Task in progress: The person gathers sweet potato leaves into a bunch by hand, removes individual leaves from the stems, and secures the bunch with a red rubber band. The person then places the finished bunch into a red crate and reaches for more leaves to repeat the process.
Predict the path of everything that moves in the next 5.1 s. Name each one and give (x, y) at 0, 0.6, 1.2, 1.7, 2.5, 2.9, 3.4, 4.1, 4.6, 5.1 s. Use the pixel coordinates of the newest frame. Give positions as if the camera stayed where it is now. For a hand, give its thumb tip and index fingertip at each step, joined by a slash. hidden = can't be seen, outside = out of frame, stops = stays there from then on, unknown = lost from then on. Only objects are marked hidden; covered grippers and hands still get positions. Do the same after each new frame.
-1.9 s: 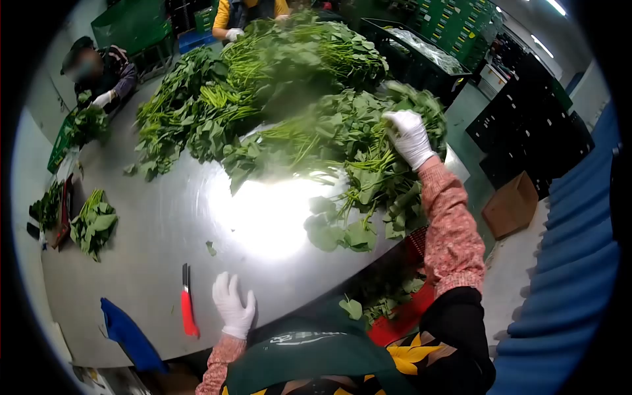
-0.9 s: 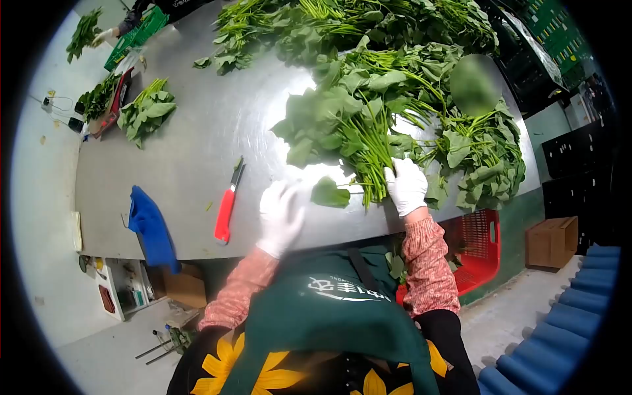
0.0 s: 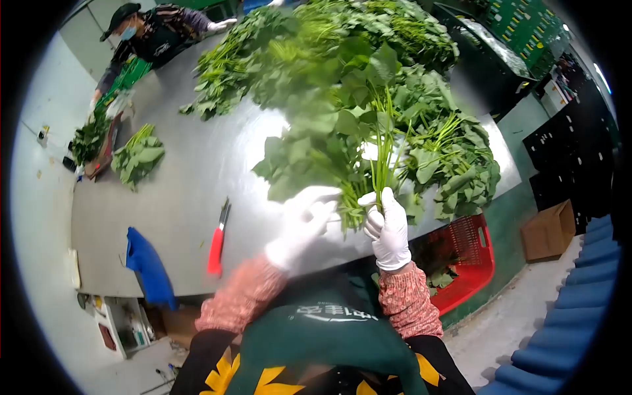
bunch of sweet potato leaves: (380, 133) (318, 168) (338, 164) (336, 147) (330, 150) (269, 143) (339, 155) (333, 173) (334, 169) (264, 181)
left hand: (332, 208)/(337, 195) (345, 209)/(345, 215) (348, 216)/(346, 223) (340, 209)/(343, 201) (315, 206)/(340, 199) (286, 185)/(301, 191) (325, 219)/(330, 243) (336, 216)/(347, 220) (335, 219)/(341, 224) (276, 190)/(291, 188)
right hand: (388, 190)/(364, 203) (370, 217)/(362, 223) (369, 213)/(365, 210) (356, 209)/(359, 201) (335, 207)/(340, 206) (433, 234)/(416, 220) (349, 195)/(330, 192) (345, 202)/(343, 194) (342, 211)/(348, 209) (374, 211)/(367, 198)

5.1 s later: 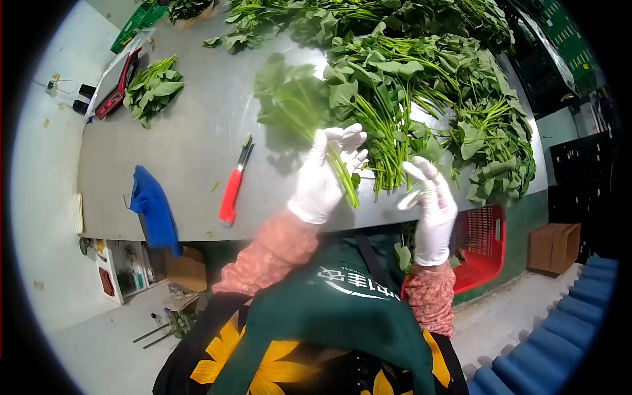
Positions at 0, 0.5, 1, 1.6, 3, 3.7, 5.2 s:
bunch of sweet potato leaves: (304, 120) (309, 107) (339, 93) (369, 114) (444, 223) (239, 158) (327, 122)
left hand: (317, 134)/(337, 134) (337, 155)/(362, 168) (362, 181)/(376, 200) (380, 190)/(389, 188) (367, 209)/(383, 198) (339, 191)/(333, 215) (370, 176)/(369, 176)
right hand: (427, 180)/(421, 163) (375, 209)/(370, 217) (447, 209)/(460, 201) (413, 193)/(406, 173) (488, 222)/(488, 216) (404, 156)/(407, 157) (364, 215)/(363, 218)

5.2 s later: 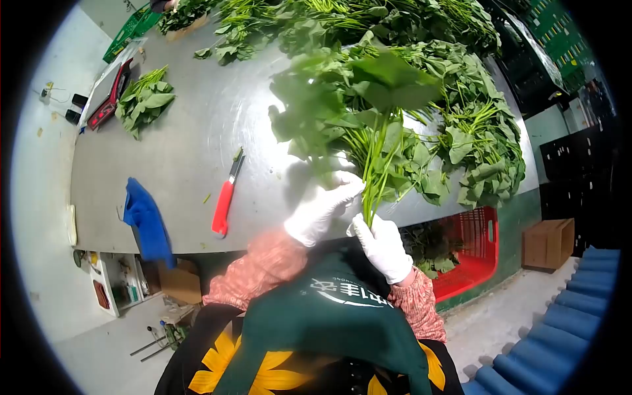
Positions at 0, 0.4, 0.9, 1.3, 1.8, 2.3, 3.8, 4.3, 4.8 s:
bunch of sweet potato leaves: (316, 133) (344, 136) (321, 134) (272, 126) (340, 137) (336, 151) (212, 195) (282, 143) (322, 128)
broad leaf with stalk: hidden hidden (456, 214) (475, 202) hidden hidden hidden hidden hidden
left hand: (359, 184)/(359, 185) (361, 196)/(361, 197) (353, 187)/(362, 188) (318, 159)/(323, 159) (366, 203)/(376, 197) (364, 197)/(367, 196) (331, 186)/(340, 183) (343, 180)/(356, 183) (362, 191)/(369, 187)
right hand: (355, 222)/(354, 226) (364, 205)/(361, 203) (400, 205)/(383, 208) (445, 227)/(451, 233) (378, 193)/(381, 189) (365, 205)/(376, 197) (397, 177)/(406, 173) (423, 193)/(417, 188) (370, 222)/(368, 218)

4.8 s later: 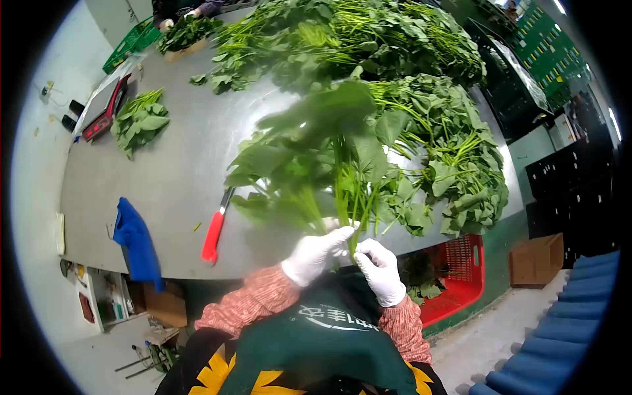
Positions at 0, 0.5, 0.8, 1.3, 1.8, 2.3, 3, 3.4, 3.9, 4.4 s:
bunch of sweet potato leaves: (311, 168) (293, 179) (246, 178) (297, 177) (303, 175) (296, 170) (317, 183) (309, 194) (320, 197) (316, 182)
leaf with long stalk: hidden hidden hidden (448, 171) (447, 197) (436, 232) (438, 239) stops
left hand: (348, 228)/(354, 223) (340, 227)/(344, 224) (308, 210)/(314, 206) (330, 239)/(335, 231) (322, 231)/(332, 227) (319, 219)/(335, 221) (340, 235)/(350, 236) (339, 238)/(348, 237) (343, 242)/(352, 240) (339, 233)/(347, 238)
right hand: (354, 256)/(352, 252) (357, 243)/(356, 245) (450, 241)/(436, 227) (340, 217)/(341, 192) (335, 236)/(334, 231) (440, 253)/(424, 236) (397, 184)/(406, 160) (397, 190)/(408, 173) (408, 195)/(408, 186) (429, 215)/(425, 210)

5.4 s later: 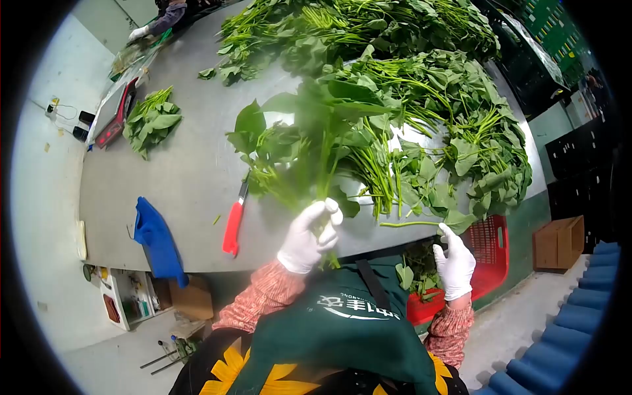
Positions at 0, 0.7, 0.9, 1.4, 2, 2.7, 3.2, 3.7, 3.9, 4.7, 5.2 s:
bunch of sweet potato leaves: (301, 153) (292, 183) (301, 178) (312, 194) (299, 182) (328, 169) (333, 175) (326, 167) (202, 183) (261, 164) (272, 156)
left hand: (317, 203)/(330, 207) (345, 236)/(345, 215) (349, 235)/(349, 221) (352, 225)/(359, 223) (352, 242)/(363, 239) (359, 239)/(371, 242) (362, 246)/(373, 247) (351, 239)/(361, 237) (296, 201)/(305, 188) (318, 203)/(332, 205) (347, 190)/(357, 185)
right hand: (438, 247)/(444, 229) (329, 223)/(337, 210) (333, 225)/(341, 215) (497, 184)/(494, 166) (416, 198)/(412, 178) (409, 184)/(410, 177) (403, 177)/(397, 169) (446, 167)/(446, 164) (461, 194)/(462, 176) (425, 180)/(418, 182) (401, 198)/(393, 196)

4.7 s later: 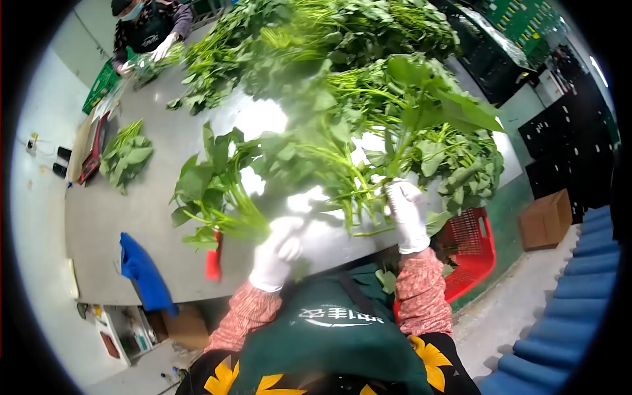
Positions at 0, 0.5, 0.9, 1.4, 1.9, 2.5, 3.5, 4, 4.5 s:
bunch of sweet potato leaves: (227, 193) (235, 184) (240, 185) (208, 198) (223, 196) (232, 202) (251, 195) (245, 198) (189, 205)
leafy sprig: hidden hidden hidden hidden hidden hidden (299, 144) (336, 191) (440, 258)
left hand: (285, 224)/(298, 224) (309, 209)/(318, 203) (304, 202)/(305, 209) (260, 194)/(272, 189) (276, 209)/(294, 203) (283, 230)/(310, 211) (307, 226)/(312, 226) (286, 215)/(312, 214) (230, 209)/(247, 223)
right hand: (387, 187)/(381, 190) (364, 209)/(357, 208) (341, 218)/(342, 212) (394, 205)/(400, 190) (334, 231)/(333, 227) (314, 255)/(306, 247) (279, 210)/(286, 196) (294, 247)/(295, 237) (389, 221)/(386, 219)

